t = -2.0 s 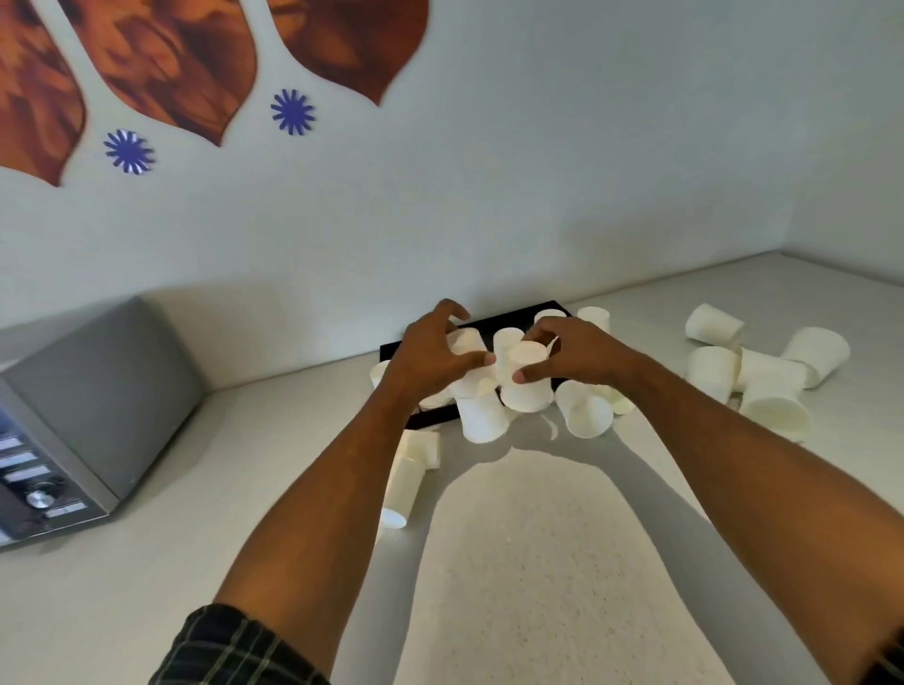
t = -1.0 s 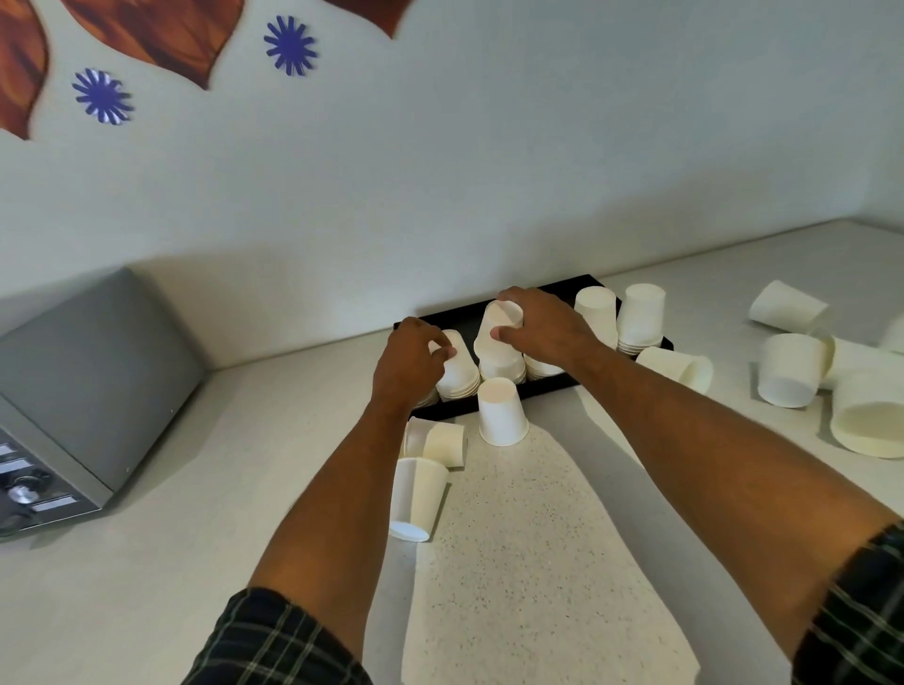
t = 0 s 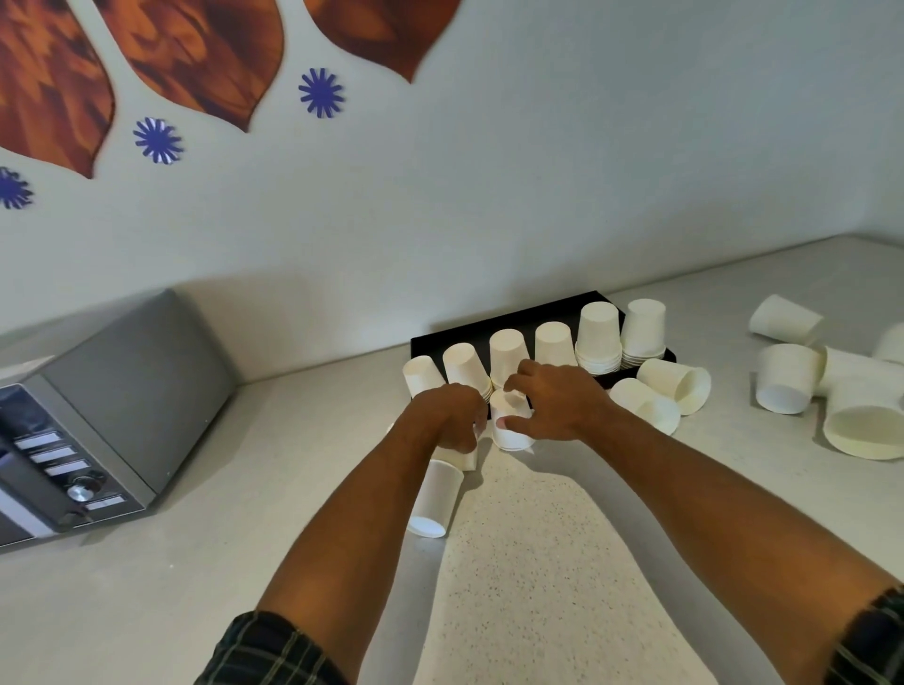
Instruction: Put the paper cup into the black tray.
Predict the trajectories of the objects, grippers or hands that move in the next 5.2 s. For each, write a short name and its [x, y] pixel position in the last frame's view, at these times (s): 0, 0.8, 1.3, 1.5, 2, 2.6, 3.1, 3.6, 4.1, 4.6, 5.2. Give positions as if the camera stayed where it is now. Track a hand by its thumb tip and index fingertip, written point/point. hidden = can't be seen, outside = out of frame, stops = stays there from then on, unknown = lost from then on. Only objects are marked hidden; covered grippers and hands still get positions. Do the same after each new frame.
white paper cup: [510, 421] [527, 416] [561, 310] [552, 306] [543, 337] [556, 357] stops
white paper cup: [455, 452] [461, 439] [424, 333] [415, 338] [429, 378] [425, 384] [425, 384] [425, 384] [425, 384] hidden hidden
white paper cup: [410, 453] [410, 453] [410, 453] [410, 453] [410, 453] [410, 453] [430, 444] [396, 379] [397, 346] [427, 378] [423, 378]
white paper cup: [644, 405] [644, 405] [644, 405] [644, 405] [644, 405] [644, 405] [649, 440] [575, 392] [504, 324] [507, 359] [509, 357]
white paper cup: [675, 384] [675, 384] [675, 384] [675, 384] [675, 384] [675, 384] [675, 384] [675, 384] [675, 384] [675, 384] [653, 380]
left hand: [466, 448]/[481, 423] [493, 435]/[496, 406] [431, 323]/[412, 305] [416, 339]/[403, 318] [419, 366]/[420, 361] [441, 433]/[398, 394] [438, 449]/[413, 402] [411, 372]/[384, 348] [407, 341]/[384, 324] [429, 378]/[413, 357] [465, 509]/[432, 483]
right hand: [498, 423]/[509, 387] [510, 413]/[518, 367] [554, 314]/[571, 282] [550, 307]/[564, 273] [547, 329]/[548, 317] [570, 388]/[606, 368] [621, 410]/[632, 397] [545, 387]/[560, 349] [493, 320]/[510, 295] [517, 360]/[506, 334] [643, 381]/[668, 374]

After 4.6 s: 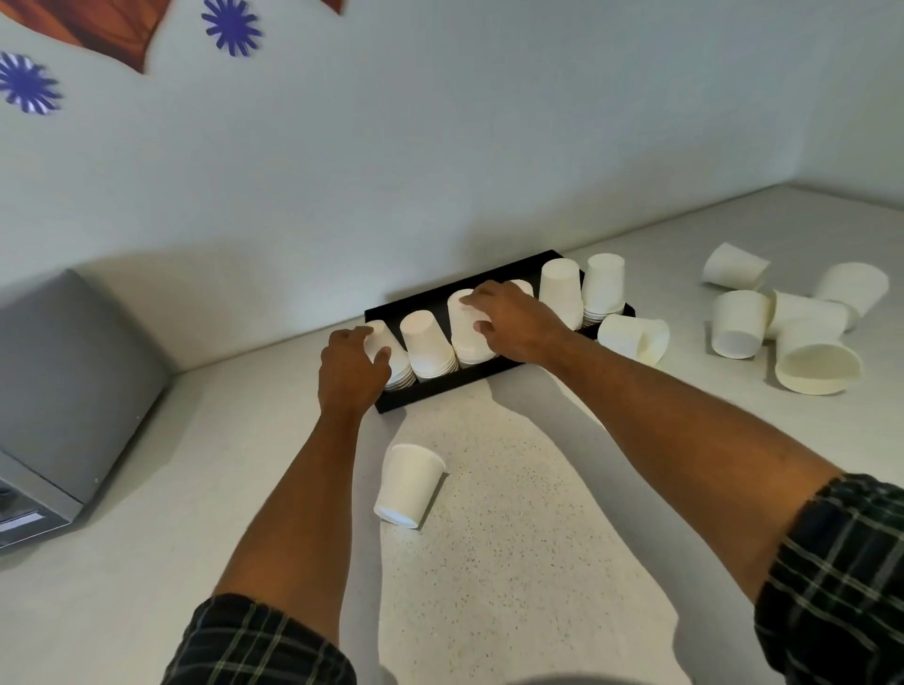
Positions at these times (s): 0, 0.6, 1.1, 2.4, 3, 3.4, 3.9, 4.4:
white paper cup: [410, 486] [408, 490] [483, 418] [530, 296] [533, 295] [523, 313] stops
white paper cup: [633, 339] [613, 332] [608, 343] [624, 255] [606, 276] stops
white paper cup: [740, 323] [740, 323] [740, 323] [740, 323] [740, 323] [740, 323] [736, 316] [705, 330]
white paper cup: [808, 314] [808, 314] [808, 314] [808, 314] [808, 314] [808, 314] [797, 313] [766, 330]
left hand: [387, 349]/[367, 329] [436, 484]/[398, 460] [512, 425]/[488, 374] [529, 304]/[524, 278] [542, 298]/[524, 272] [730, 307]/[708, 289] [766, 325]/[725, 304] [724, 344]/[694, 328]
right hand: [479, 323]/[466, 297] [607, 337]/[630, 328] [595, 348]/[625, 326] [631, 238]/[642, 229] [616, 280]/[613, 249] [767, 274]/[795, 263] [768, 320]/[802, 302] [735, 356]/[775, 323]

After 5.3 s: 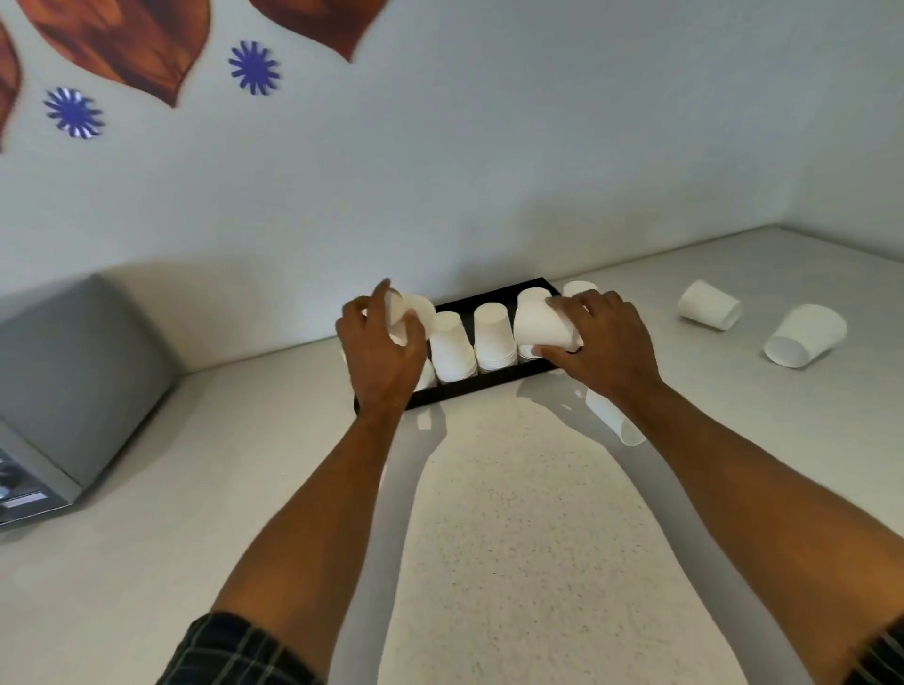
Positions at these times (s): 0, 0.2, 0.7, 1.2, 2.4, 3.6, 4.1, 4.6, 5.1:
white paper cup: [410, 316] [368, 319] [399, 345] [408, 355] stops
white paper cup: [545, 325] [498, 318] [434, 311] [428, 332] [471, 320] stops
white paper cup: [614, 417] [614, 417] [614, 417] [614, 417] [651, 425] [662, 422] [557, 333] [513, 272] [534, 314]
white paper cup: [805, 335] [805, 335] [805, 335] [805, 335] [805, 335] [753, 341] [590, 276] [543, 291] [538, 317]
left hand: [409, 317]/[387, 283] [367, 319]/[343, 290] [390, 341]/[387, 328] [392, 362]/[394, 345] [635, 365]/[600, 369] [663, 401]/[646, 405] [548, 323]/[531, 317] [508, 292]/[487, 259] [506, 313]/[495, 311]
right hand: [539, 352]/[560, 304] [492, 343]/[520, 302] [442, 322]/[460, 284] [458, 334]/[442, 314] [642, 357]/[627, 359] [763, 356]/[750, 317] [578, 290]/[599, 255] [540, 286]/[552, 258] [582, 285]/[584, 264]

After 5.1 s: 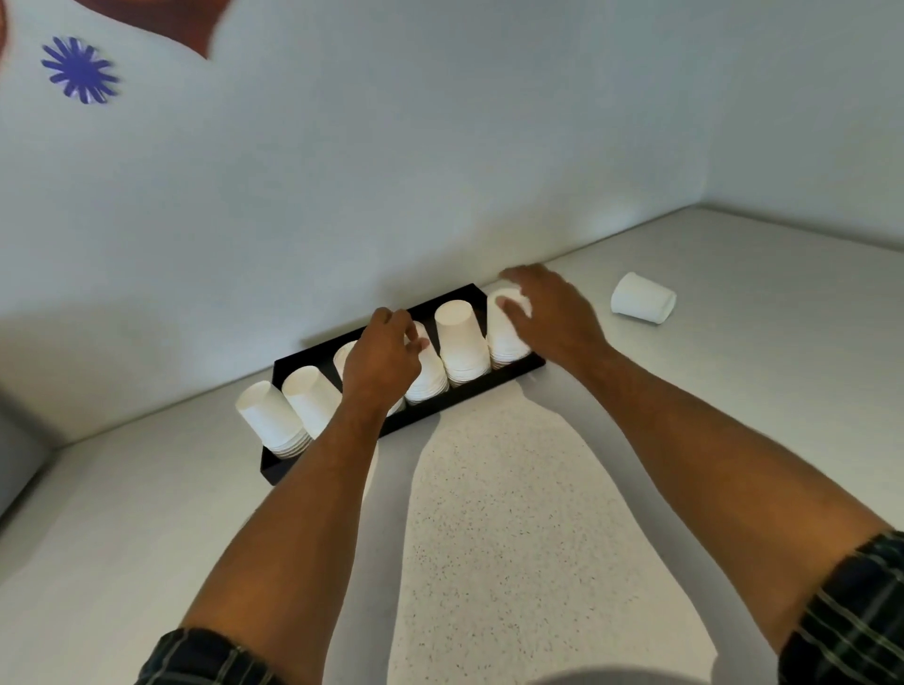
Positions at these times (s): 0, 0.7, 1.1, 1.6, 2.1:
white paper cup: [425, 359] [429, 352] [413, 339] stops
white paper cup: [643, 298] [618, 300] [584, 303] [520, 277] [493, 318]
left hand: [422, 337]/[411, 337] [425, 352]/[412, 337] [434, 365]/[413, 314] [461, 372]/[450, 308] [465, 379]/[449, 309]
right hand: [501, 298]/[502, 272] [628, 323]/[634, 292] [593, 316]/[600, 286] [527, 257]/[530, 242] [496, 310]/[490, 290]

